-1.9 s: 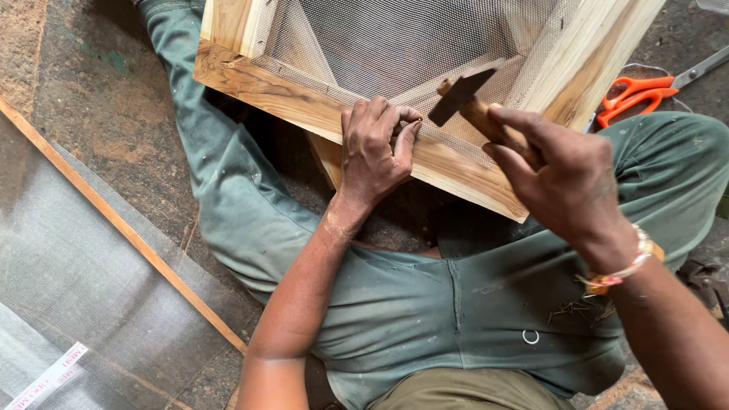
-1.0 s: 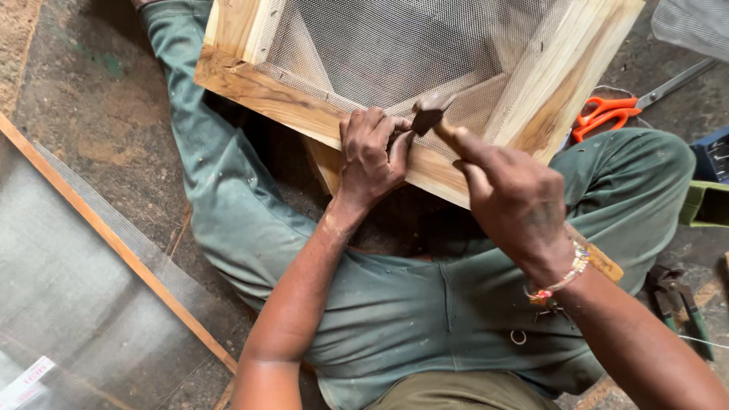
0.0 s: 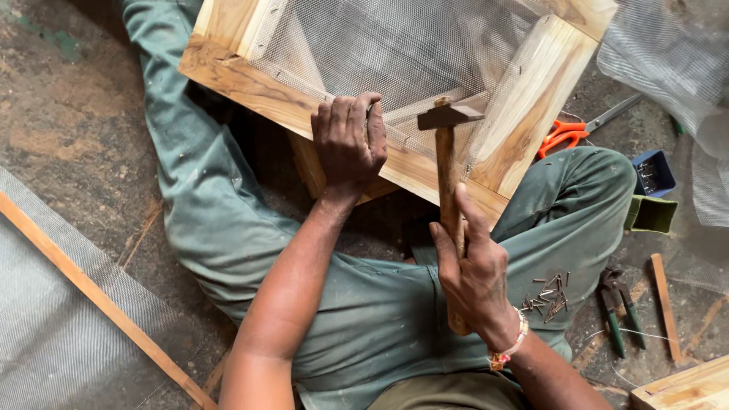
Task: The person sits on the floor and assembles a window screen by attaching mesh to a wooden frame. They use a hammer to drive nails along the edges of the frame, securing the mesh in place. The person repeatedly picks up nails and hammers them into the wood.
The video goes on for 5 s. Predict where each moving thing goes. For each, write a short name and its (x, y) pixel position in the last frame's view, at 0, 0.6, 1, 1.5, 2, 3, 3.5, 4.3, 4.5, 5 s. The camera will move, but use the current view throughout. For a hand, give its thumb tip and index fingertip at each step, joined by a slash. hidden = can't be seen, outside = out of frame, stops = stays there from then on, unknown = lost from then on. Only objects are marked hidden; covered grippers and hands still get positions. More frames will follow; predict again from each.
hammer with wooden handle: (448, 182) (463, 174) (478, 182) (471, 187) (476, 185) (474, 191) (470, 192) (472, 191) (464, 202) (471, 255)
left hand: (376, 104)/(374, 95) (381, 100)/(379, 92) (418, 132)/(413, 121) (412, 130)/(409, 121) (416, 134)/(411, 129) (415, 136)/(412, 132) (411, 139)/(412, 132) (411, 137)/(408, 129) (408, 138)/(405, 124) (415, 145)/(413, 134)
right hand: (436, 226)/(466, 184) (446, 229)/(478, 186) (465, 231)/(495, 180) (463, 230)/(487, 179) (467, 225)/(489, 177) (467, 233)/(487, 185) (463, 237)/(485, 188) (466, 236)/(489, 187) (459, 244)/(480, 196) (467, 294)/(475, 242)

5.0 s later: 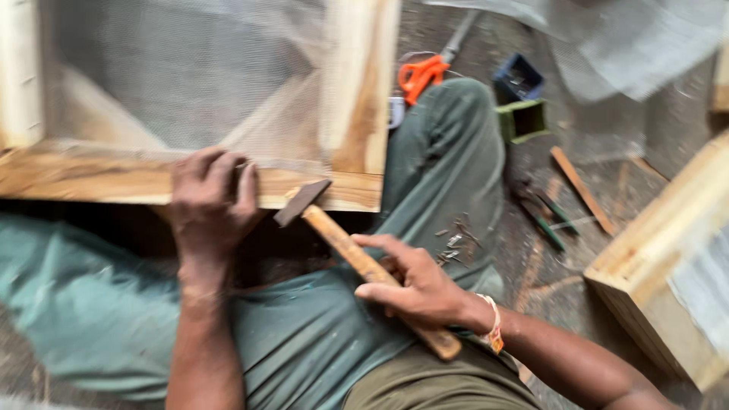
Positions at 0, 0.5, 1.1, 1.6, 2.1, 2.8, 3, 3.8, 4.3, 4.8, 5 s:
green-handled pincers: (540, 210) (530, 205) (589, 204) (299, 210) (270, 129) (157, 177) (191, 161) (557, 154) (507, 207) stops
left hand: (248, 170)/(238, 161) (248, 167)/(239, 165) (301, 179)/(302, 171) (299, 221)/(354, 184) (238, 133)/(228, 123) (247, 145)/(238, 141) (248, 146)/(240, 144) (230, 151)/(225, 148) (232, 153)/(231, 144) (221, 158)/(230, 140) (222, 158)/(229, 141)
right hand: (359, 292)/(350, 236) (530, 224)/(548, 179) (564, 204)/(607, 181) (345, 214)/(352, 160) (348, 20)/(311, 43) (248, 121)/(245, 96) (285, 99)/(271, 78) (594, 95)/(595, 108) (525, 190)/(532, 184) (475, 236)/(475, 226) (472, 232)/(474, 221)

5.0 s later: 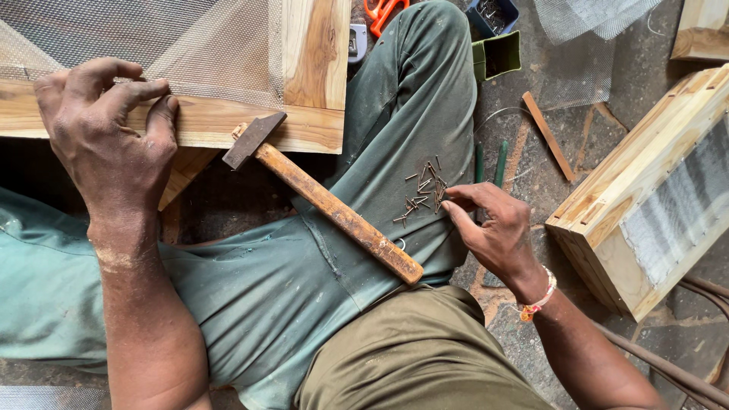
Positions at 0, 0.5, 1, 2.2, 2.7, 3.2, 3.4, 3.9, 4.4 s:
hammer with wooden handle: (319, 198) (319, 198) (319, 198) (319, 198) (339, 197) (345, 202) (350, 186) (347, 119) (330, 121)
small nail: hidden hidden (431, 199) (368, 178) (208, 94) (210, 100) (212, 101) (215, 105) (218, 110)
left hand: (156, 122)/(161, 100) (157, 123)/(162, 104) (157, 126)/(163, 106) (357, 168)/(358, 157) (212, 90)/(204, 93) (212, 97)/(204, 98) (214, 97)/(204, 100) (220, 100)/(210, 107) (217, 111)/(204, 106)
right hand: (448, 204)/(450, 191) (433, 214)/(437, 198) (435, 205)/(436, 189) (369, 177)/(380, 149) (342, 219)/(339, 176) (346, 217)/(344, 185) (355, 203)/(344, 175) (353, 139)/(336, 102) (336, 148)/(324, 90)

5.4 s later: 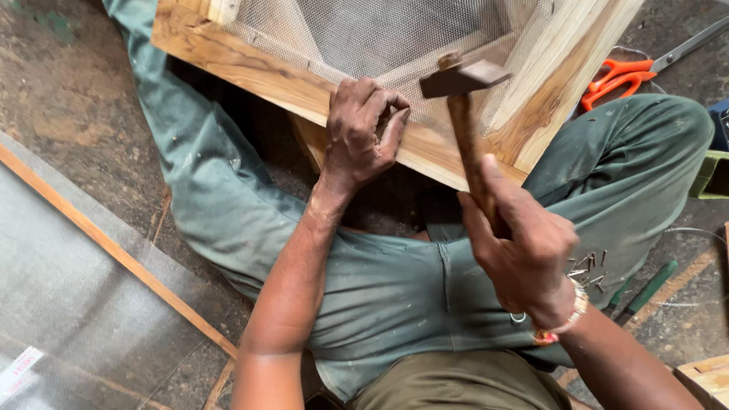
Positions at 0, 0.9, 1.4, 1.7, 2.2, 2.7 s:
hammer with wooden handle: (474, 165) (471, 155) (462, 166) (467, 161) (443, 178) (429, 181)
left hand: (404, 114)/(399, 108) (384, 106)/(384, 87) (374, 102)/(375, 81) (371, 102)/(373, 84) (371, 102)/(372, 80) (368, 101)/(368, 79)
right hand: (467, 194)/(490, 157) (465, 190)/(494, 158) (462, 187)/(483, 142) (474, 182)/(495, 134) (465, 193)/(466, 162) (453, 204)/(441, 175)

